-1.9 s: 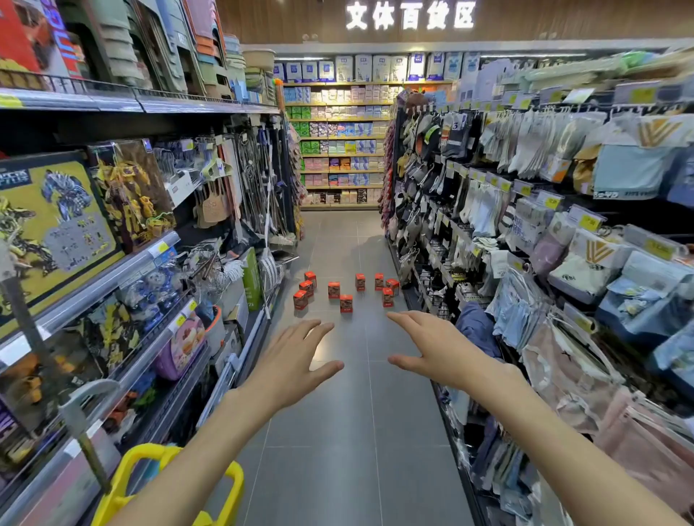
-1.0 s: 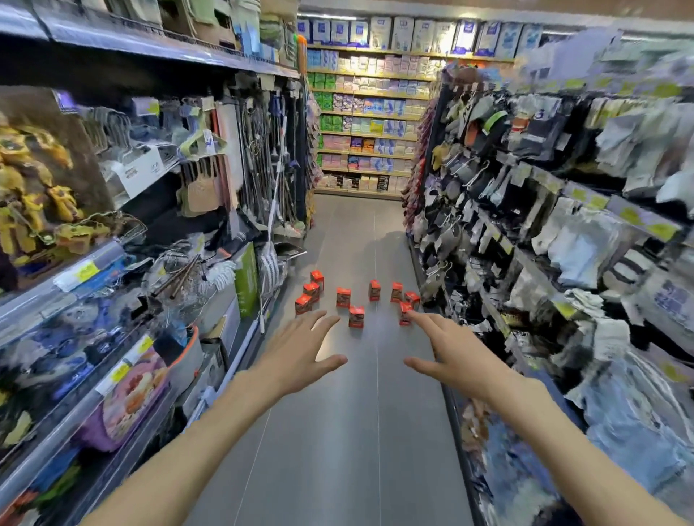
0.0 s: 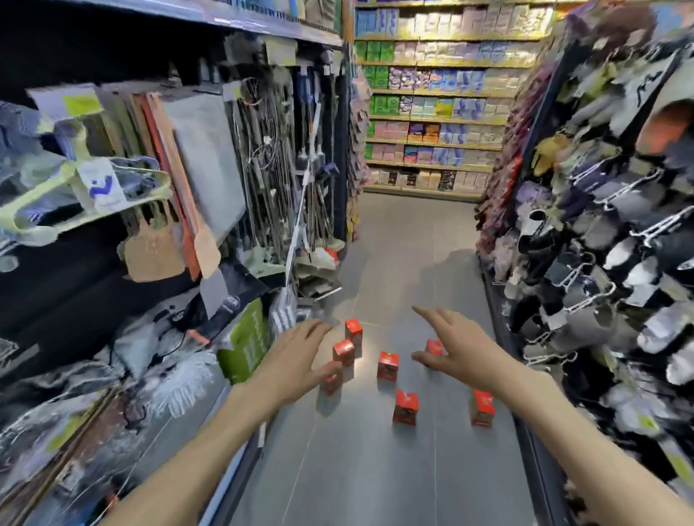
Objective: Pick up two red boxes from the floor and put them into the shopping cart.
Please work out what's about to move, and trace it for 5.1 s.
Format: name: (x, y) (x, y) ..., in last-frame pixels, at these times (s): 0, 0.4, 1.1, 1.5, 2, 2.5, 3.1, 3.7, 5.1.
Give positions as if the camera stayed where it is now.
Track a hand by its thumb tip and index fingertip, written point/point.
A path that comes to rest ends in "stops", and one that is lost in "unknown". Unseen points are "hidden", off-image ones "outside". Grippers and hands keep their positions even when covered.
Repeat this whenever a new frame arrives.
red box: (332, 381) (332, 381) (332, 381) (332, 381) (331, 367) (320, 372) (323, 297) (283, 229) hidden
red box: (344, 352) (344, 352) (344, 352) (344, 352) (344, 352) (340, 353) (348, 276) (311, 196) hidden
left hand: (342, 362)/(334, 322) (348, 266)/(339, 256) (339, 286)/(333, 278) (339, 361)/(327, 348) (331, 368)/(325, 355) (324, 370)/(314, 359) (328, 295)/(319, 285) (293, 225)/(270, 213) unknown
right hand: (413, 352)/(414, 302) (386, 264)/(387, 239) (366, 266)/(365, 253) (355, 317)/(353, 306) (351, 334)/(346, 322) (347, 355)/(339, 343) (348, 278)/(347, 268) (316, 194)/(303, 179) unknown

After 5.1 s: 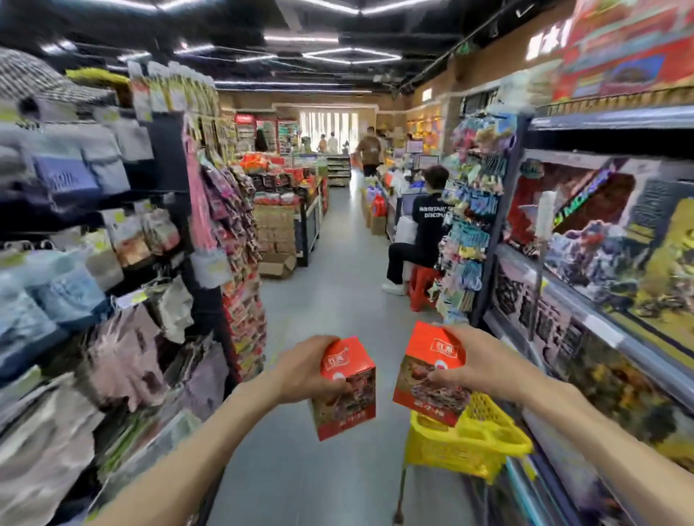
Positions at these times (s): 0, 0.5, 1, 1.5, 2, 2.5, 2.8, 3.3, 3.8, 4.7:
red box: (344, 387) (343, 272) (401, 256) (454, 274) (460, 335) (458, 382) (457, 387) (458, 386) (459, 379) hidden
red box: (434, 372) (391, 266) (434, 252) (474, 275) (467, 346) (460, 388) (461, 393) (462, 399) (461, 396) hidden
left hand: (351, 383)/(341, 336) (346, 270)/(349, 252) (402, 255)/(411, 242) (450, 275)/(472, 267) (451, 333)/(474, 338) (447, 379)/(468, 380) (444, 383)/(466, 384) (446, 382)/(469, 383) (447, 378)/(469, 377) (437, 319)/(470, 333)
right hand: (425, 380)/(435, 340) (385, 265)/(395, 252) (426, 249)/(442, 242) (465, 272)/(491, 273) (460, 341)/(487, 352) (449, 384)/(473, 391) (450, 391)/(474, 395) (452, 400)/(475, 400) (450, 397)/(477, 398) (432, 335)/(458, 350)

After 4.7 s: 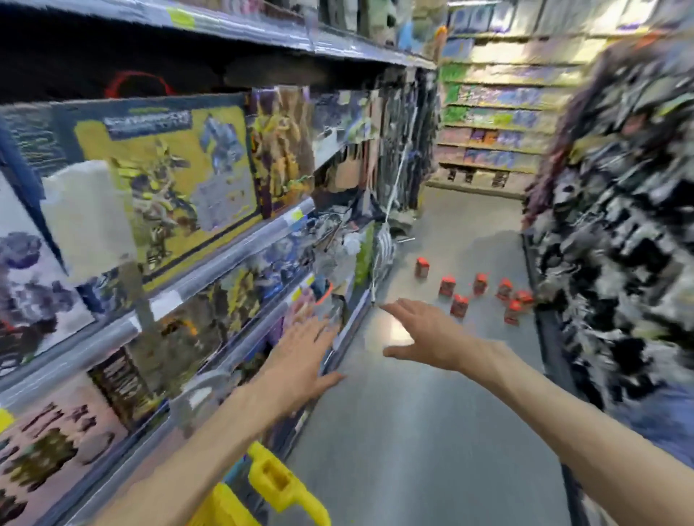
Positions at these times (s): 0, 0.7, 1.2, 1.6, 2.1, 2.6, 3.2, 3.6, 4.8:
red box: (459, 306) (459, 306) (459, 306) (459, 306) (459, 306) (459, 306) (461, 307) (465, 296) (476, 197)
red box: (513, 312) (513, 312) (513, 312) (513, 312) (513, 312) (513, 312) (513, 312) (513, 313) (508, 204)
left hand: (349, 376)/(339, 328) (507, 250)/(494, 228) (497, 206)/(493, 190) (507, 192)/(504, 180) (496, 198)/(494, 189) (482, 238)/(480, 232) (456, 302)/(461, 298) (463, 292)/(466, 288) (479, 195)/(477, 191)
right hand: (381, 352)/(382, 307) (563, 252)/(566, 225) (547, 201)/(555, 181) (540, 187)/(547, 172) (527, 187)/(531, 177) (512, 228)/(516, 224) (496, 287)/(499, 283) (505, 291)/(514, 291) (511, 191)/(512, 186)

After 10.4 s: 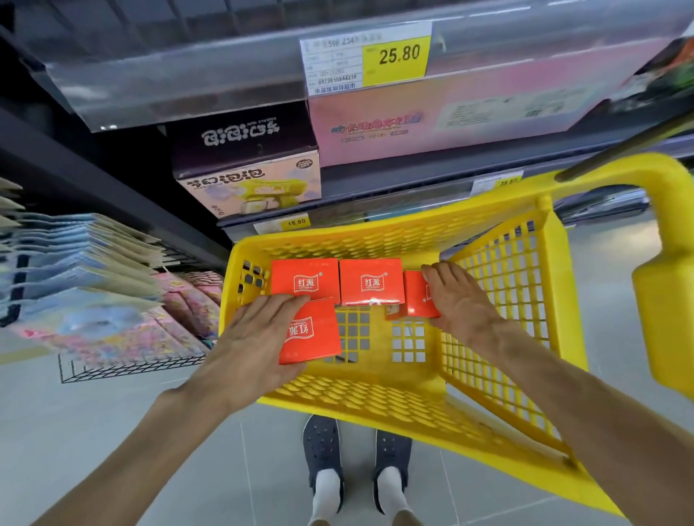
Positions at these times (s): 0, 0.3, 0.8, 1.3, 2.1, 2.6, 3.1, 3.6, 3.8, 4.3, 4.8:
red box: (308, 331) (319, 334) (324, 337) (315, 329) outside hidden hidden hidden hidden hidden hidden
red box: (415, 295) (416, 291) (420, 280) (432, 282) outside hidden hidden hidden hidden hidden hidden
left hand: (312, 364)/(309, 291) (320, 366)/(323, 297) (321, 370)/(327, 305) (299, 362)/(309, 304) outside unknown
right hand: (427, 325)/(426, 272) (429, 318)/(424, 270) (428, 312)/(425, 250) (427, 318)/(436, 262) outside unknown

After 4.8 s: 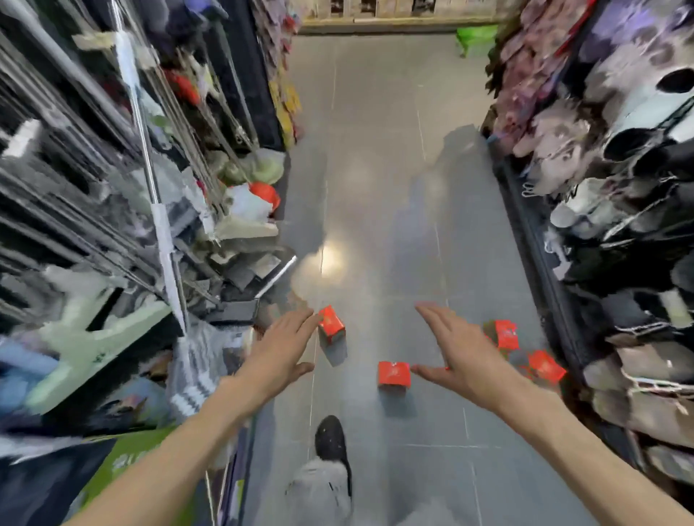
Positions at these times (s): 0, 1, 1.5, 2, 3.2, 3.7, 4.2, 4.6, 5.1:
red box: (331, 323) (335, 330) (329, 359) (321, 302) outside hidden hidden hidden hidden
red box: (394, 376) (394, 376) (385, 375) (377, 299) outside hidden hidden hidden hidden
left hand: (313, 369)/(320, 312) (328, 326)/(338, 316) (330, 363)/(325, 340) (327, 310)/(316, 282) unknown
right hand: (413, 367)/(423, 306) (381, 376)/(386, 348) (395, 386)/(389, 360) (382, 310)/(382, 283) outside unknown

